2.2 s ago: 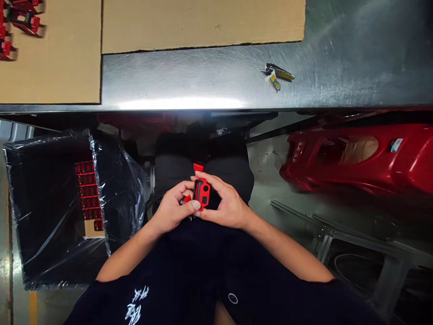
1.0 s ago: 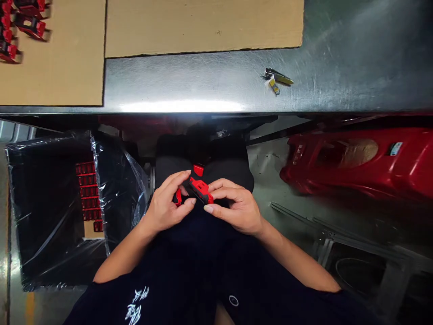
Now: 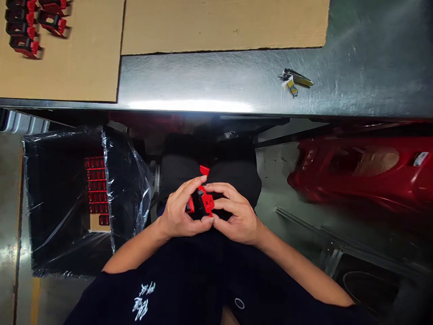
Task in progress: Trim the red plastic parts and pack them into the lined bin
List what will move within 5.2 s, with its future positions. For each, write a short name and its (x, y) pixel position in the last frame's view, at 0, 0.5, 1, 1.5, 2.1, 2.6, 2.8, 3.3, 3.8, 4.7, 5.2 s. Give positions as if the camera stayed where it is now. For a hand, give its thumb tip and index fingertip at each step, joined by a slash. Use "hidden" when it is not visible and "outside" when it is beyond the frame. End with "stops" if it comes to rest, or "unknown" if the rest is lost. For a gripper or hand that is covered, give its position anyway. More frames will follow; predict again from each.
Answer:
red and black plastic part: (204, 201) (207, 202) (209, 198) (213, 203) (207, 206) (211, 207) (213, 206) (208, 204) (207, 204) (210, 198) (205, 194)
red and black plastic part: (191, 207) (194, 207) (199, 209) (198, 214) (194, 207) (199, 207) (203, 209) (194, 206) stops
left hand: (213, 215)/(204, 178) (211, 213)/(208, 180) (211, 208)/(205, 184) (210, 213)/(203, 198) (221, 238)/(197, 180) (227, 234)/(204, 180) (226, 229)/(211, 181) (222, 236)/(201, 174) (221, 236)/(203, 174) (214, 217)/(206, 178) (201, 206)/(205, 174)
right hand: (210, 211)/(206, 210) (216, 209)/(208, 195) (208, 207)/(209, 200) (215, 208)/(210, 199) (213, 200)/(203, 201) (214, 200)/(202, 203) (212, 199)/(200, 200) (212, 200)/(198, 200) (213, 200)/(204, 200) (209, 207)/(202, 208) (204, 208)/(197, 202)

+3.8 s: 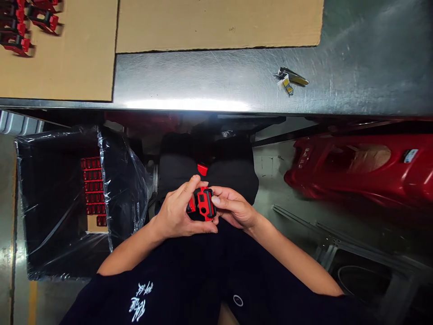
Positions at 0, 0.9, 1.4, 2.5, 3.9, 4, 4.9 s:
red and black plastic part: (204, 203) (208, 198) (203, 193) (205, 194) (201, 193) (200, 194) (199, 201)
red and black plastic part: (191, 206) (191, 206) (189, 204) (189, 200) (187, 198) (187, 199) (186, 208)
left hand: (218, 235)/(200, 174) (212, 216)/(203, 177) (199, 205)/(202, 173) (206, 208)/(203, 175) (206, 206)/(197, 180) (206, 206)/(195, 181) (204, 209)/(192, 180)
right hand: (211, 199)/(201, 200) (206, 206)/(200, 207) (202, 207)/(194, 201) (206, 211)/(204, 199) (208, 207)/(205, 188) (208, 208)/(204, 190) (202, 215)/(200, 199)

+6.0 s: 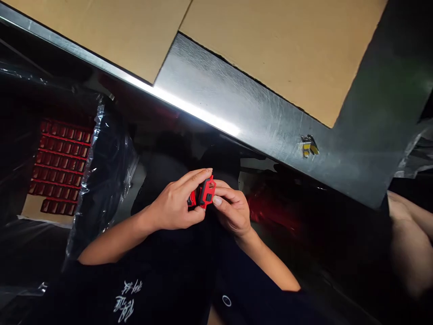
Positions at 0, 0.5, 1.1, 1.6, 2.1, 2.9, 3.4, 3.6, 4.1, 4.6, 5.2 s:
red and black plastic part: (206, 192) (237, 216) (227, 211) (221, 205) (222, 208) (225, 217) (226, 217) (227, 216) (226, 216) (225, 213) (220, 212)
red and black plastic part: (193, 199) (219, 221) (214, 213) (211, 228) (211, 230) (211, 220) (212, 221) (212, 220) (209, 221) (207, 219) (203, 215)
left hand: (199, 202)/(215, 170) (224, 221)/(247, 202) (227, 222)/(231, 196) (219, 205)/(223, 197) (216, 201)/(226, 207) (216, 222)/(233, 199) (217, 225)/(237, 200) (219, 225)/(236, 199) (215, 223)/(233, 200) (215, 223)/(230, 195) (216, 229)/(222, 197)
right hand: (213, 199)/(208, 192) (237, 229)/(242, 220) (225, 224)/(231, 209) (222, 222)/(237, 212) (226, 222)/(235, 213) (233, 229)/(226, 217) (234, 227)/(225, 220) (234, 224)/(226, 221) (235, 226)/(225, 219) (227, 230)/(224, 219) (213, 231)/(219, 217)

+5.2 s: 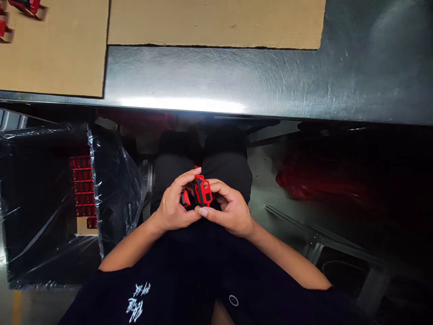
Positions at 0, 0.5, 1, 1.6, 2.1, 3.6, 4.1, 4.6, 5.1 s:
red and black plastic part: (202, 191) (203, 190) (211, 189) (211, 194) (211, 195) (215, 189) (218, 190) (217, 190) (221, 196)
red and black plastic part: (186, 199) (187, 200) (183, 197) (188, 198) (196, 193) (200, 195) (199, 198) (200, 198) (202, 193)
left hand: (208, 210)/(197, 175) (203, 203)/(201, 175) (181, 186)/(188, 171) (187, 184)/(189, 179) (185, 183)/(191, 175) (193, 187)/(200, 179) (196, 190)/(202, 183) (193, 192)/(198, 181) (189, 199)/(198, 185)
right hand: (198, 211)/(200, 195) (200, 207)/(200, 187) (202, 202)/(202, 194) (195, 205)/(199, 200) (193, 204)/(202, 201) (199, 198)/(202, 196) (204, 201)/(212, 196) (203, 200)/(203, 191) (203, 200)/(215, 206)

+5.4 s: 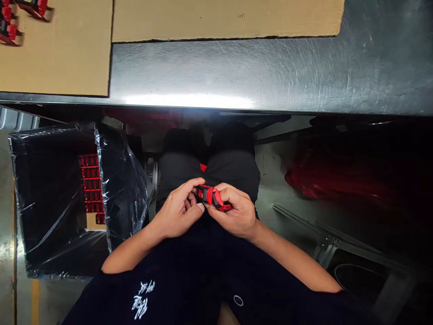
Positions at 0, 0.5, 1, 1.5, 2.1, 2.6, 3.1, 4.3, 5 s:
red and black plastic part: (221, 200) (218, 206) (224, 200) (230, 194) (227, 188) (225, 189) (224, 189) (214, 189) (213, 189)
left hand: (203, 205)/(206, 182) (211, 210)/(202, 177) (203, 204)/(203, 175) (205, 204)/(198, 170) (204, 206)/(205, 175) (206, 206)/(197, 175) (205, 209)/(203, 173) (201, 204)/(200, 172) (199, 203)/(200, 171)
right hand: (207, 202)/(217, 210) (206, 203)/(210, 212) (209, 200)/(219, 207) (214, 197)/(225, 200) (213, 193)/(223, 194) (209, 194)/(218, 193) (222, 186)/(219, 192) (213, 205)/(203, 187) (212, 206)/(205, 187)

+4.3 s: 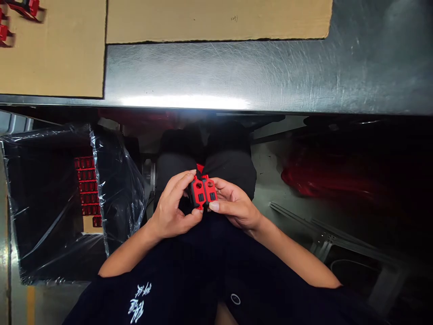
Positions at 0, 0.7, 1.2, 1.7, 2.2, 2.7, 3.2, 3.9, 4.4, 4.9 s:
red and black plastic part: (210, 190) (210, 190) (207, 191) (207, 192) (207, 196) (213, 190) (214, 195) (210, 190) (207, 195) (210, 200)
red and black plastic part: (198, 192) (196, 191) (195, 192) (195, 194) (194, 196) (201, 194) (201, 192) (180, 188) (192, 196) (194, 204)
left hand: (198, 204)/(196, 172) (196, 204)/(197, 172) (196, 206)/(195, 174) (195, 206)/(194, 176) (194, 208)/(193, 179) (195, 206)/(197, 177) (206, 204)/(197, 177) (182, 192)/(189, 185) (193, 194)/(203, 181) (207, 224)/(211, 182)
right hand: (209, 205)/(200, 188) (209, 206)/(201, 188) (204, 209)/(201, 188) (201, 209)/(200, 189) (200, 211)/(195, 191) (200, 202)/(199, 197) (200, 198)/(199, 200) (201, 197)/(200, 194) (206, 192)/(198, 196) (207, 199)/(190, 190)

